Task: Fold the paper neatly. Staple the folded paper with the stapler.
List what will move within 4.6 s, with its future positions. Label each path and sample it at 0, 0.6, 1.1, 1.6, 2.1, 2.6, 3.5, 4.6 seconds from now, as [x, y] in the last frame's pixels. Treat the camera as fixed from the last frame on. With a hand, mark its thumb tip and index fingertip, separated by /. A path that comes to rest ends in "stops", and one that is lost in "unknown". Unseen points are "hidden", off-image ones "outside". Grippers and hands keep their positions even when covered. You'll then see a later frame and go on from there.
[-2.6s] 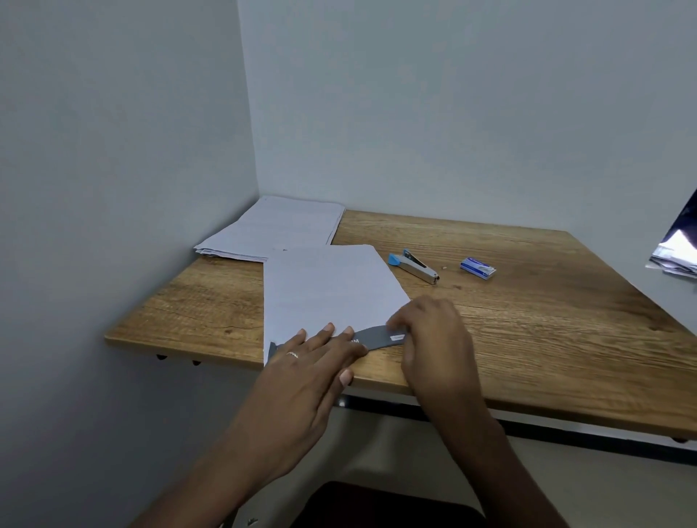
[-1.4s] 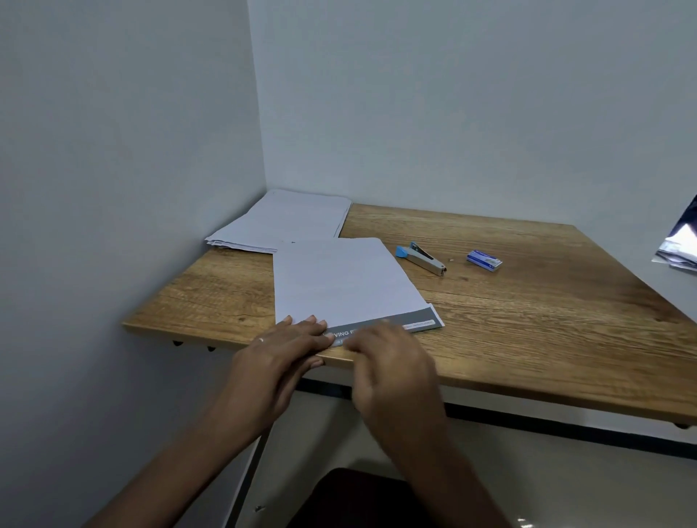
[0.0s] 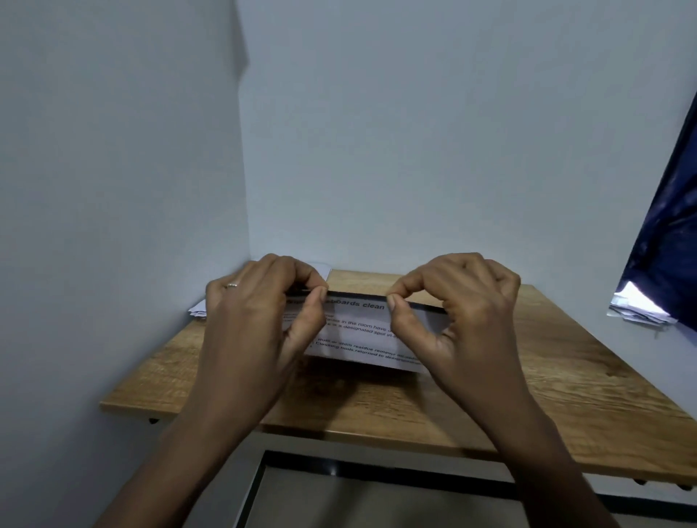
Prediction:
white paper with gray printed header: [357, 329] [372, 307] [372, 316] [338, 252] [342, 271] [358, 263] stops
metal stapler with blue tip: [395, 322] [395, 322] [395, 322] [395, 322] [395, 322] [388, 306] [378, 293] [403, 283]
left hand: [317, 287]/[317, 294] [284, 288]/[279, 287] [325, 290]/[343, 316] [322, 253]/[315, 245] [334, 296]/[330, 296] [349, 280]/[347, 278] [356, 275]/[353, 271] [353, 277]/[348, 274]
right hand: [394, 297]/[397, 303] [473, 269]/[465, 264] [444, 312]/[439, 307] [399, 233]/[414, 215] [396, 282]/[404, 270] [383, 310]/[392, 312] [377, 287]/[369, 290] [395, 288]/[392, 273]

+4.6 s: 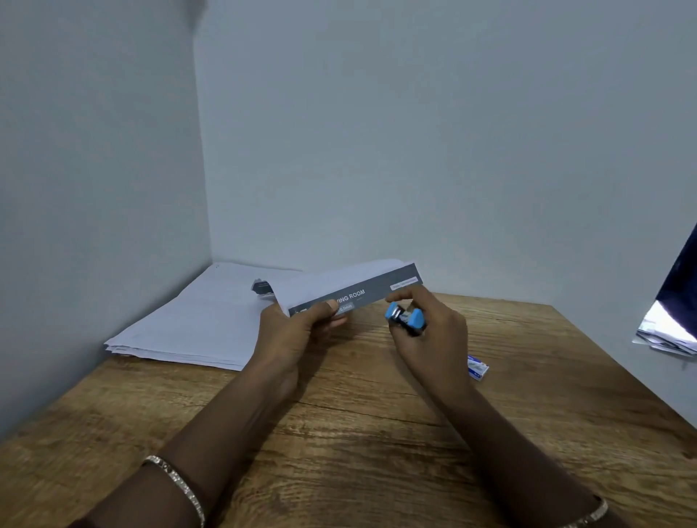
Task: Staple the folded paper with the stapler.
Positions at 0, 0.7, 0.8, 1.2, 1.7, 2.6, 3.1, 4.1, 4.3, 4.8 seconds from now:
white paper with gray printed header: [340, 283] [344, 303] [349, 306] [350, 308] [354, 311] [310, 274] [295, 264] [316, 254] [313, 253] [300, 261]
metal stapler with blue tip: [406, 318] [389, 323] [388, 323] [389, 319] [393, 315] [389, 317] [370, 347] [371, 338] [369, 338] [405, 313]
left hand: [337, 306]/[330, 300] [329, 281]/[269, 256] [341, 285]/[301, 246] [354, 320]/[354, 321] [347, 310]/[356, 315] [341, 310]/[349, 314] [335, 299]/[332, 312] [346, 305]/[350, 317] [342, 305]/[352, 317] [338, 303]/[339, 306]
right hand: [395, 321]/[391, 303] [380, 330]/[368, 311] [378, 329]/[366, 312] [371, 322]/[365, 306] [366, 317]/[365, 307] [358, 322]/[355, 309] [357, 299]/[349, 331] [363, 304]/[352, 330] [361, 303]/[347, 324] [382, 311]/[386, 307]

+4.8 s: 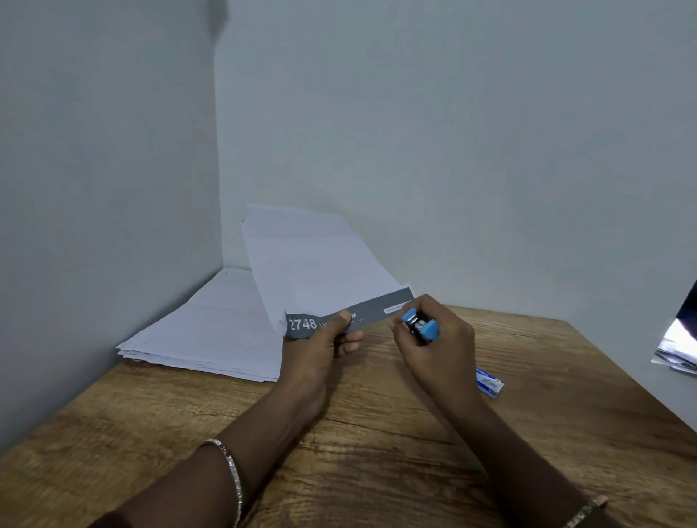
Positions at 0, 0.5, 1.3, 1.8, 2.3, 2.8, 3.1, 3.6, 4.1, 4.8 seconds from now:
white paper with gray printed header: [314, 270] [330, 304] [334, 315] [332, 306] [325, 307] [318, 311] [321, 310] [334, 310] [337, 312] [326, 307]
metal stapler with blue tip: [420, 326] [406, 330] [401, 332] [441, 313] [393, 358] [401, 360] [396, 357] [400, 352] [400, 351] [400, 330]
left hand: [350, 314]/[352, 316] [349, 290]/[336, 297] [357, 309]/[361, 336] [356, 317]/[358, 321] [359, 319]/[360, 322] [358, 319]/[362, 328] [359, 323]/[362, 327] [371, 326]/[376, 336] [376, 324]/[383, 333] [358, 321]/[365, 329]
right hand: [395, 322]/[400, 319] [375, 325]/[375, 321] [377, 328]/[369, 322] [410, 287]/[424, 312] [379, 311]/[365, 338] [400, 292]/[365, 342] [377, 322]/[366, 337] [387, 316]/[368, 333] [381, 320]/[374, 330] [387, 332]/[380, 310]

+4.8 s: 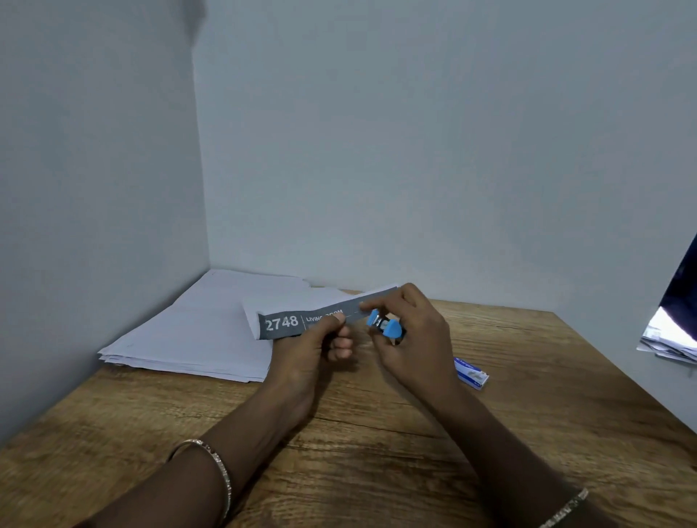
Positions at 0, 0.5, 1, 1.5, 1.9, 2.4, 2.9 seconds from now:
white paper with gray printed header: [310, 305] [310, 299] [311, 298] [313, 321] [269, 353] [273, 378] [282, 385]
metal stapler with blue tip: [384, 326] [397, 317] [395, 317] [355, 352] [331, 405] [437, 383] [397, 387]
left hand: [343, 318]/[349, 325] [335, 291]/[346, 320] [326, 295]/[337, 322] [311, 370]/[319, 338] [232, 452]/[264, 405] [235, 430]/[267, 406] [236, 431]/[265, 421]
right hand: [372, 329]/[364, 307] [369, 314]/[369, 316] [372, 317]/[366, 312] [342, 357]/[335, 334] [316, 409]/[307, 388] [420, 393]/[433, 388] [376, 393]/[412, 388]

